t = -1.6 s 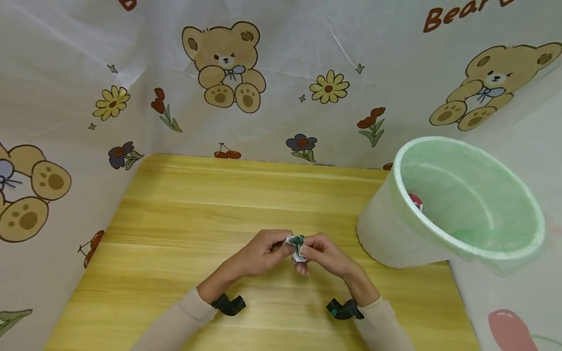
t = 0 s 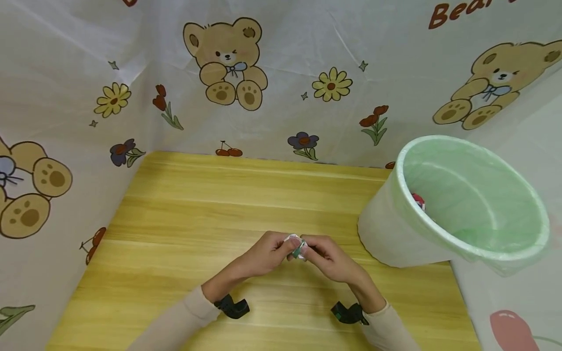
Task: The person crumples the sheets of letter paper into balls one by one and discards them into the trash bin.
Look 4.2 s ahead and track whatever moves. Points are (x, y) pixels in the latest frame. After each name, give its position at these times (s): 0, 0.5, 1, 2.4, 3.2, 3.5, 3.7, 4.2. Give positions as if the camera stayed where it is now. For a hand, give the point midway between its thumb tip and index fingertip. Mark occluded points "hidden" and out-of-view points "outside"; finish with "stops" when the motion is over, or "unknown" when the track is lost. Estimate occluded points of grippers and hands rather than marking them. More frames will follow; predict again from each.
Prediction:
right hand: (301, 255) (310, 246) (306, 247) (297, 248) (305, 253) (304, 254) (302, 252) (309, 252)

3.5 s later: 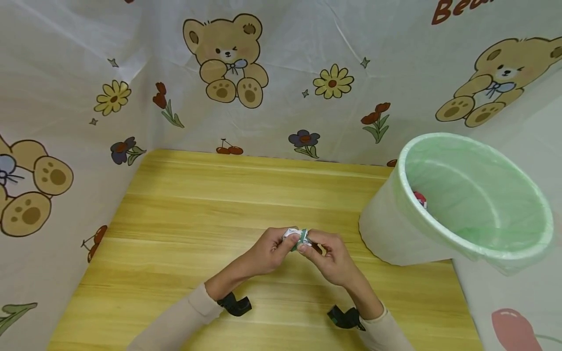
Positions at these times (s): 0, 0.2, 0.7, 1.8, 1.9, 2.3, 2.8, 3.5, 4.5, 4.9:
crumpled white and green paper: (299, 238) (297, 236) (297, 238) (294, 242) (293, 241) (291, 240) (289, 237) (294, 233) (323, 199) (344, 189)
left hand: (302, 245) (300, 243) (298, 243) (295, 247) (293, 246) (291, 245) (290, 242) (295, 237) (325, 205) (347, 194)
right hand: (304, 253) (302, 250) (310, 251) (532, 208) unknown

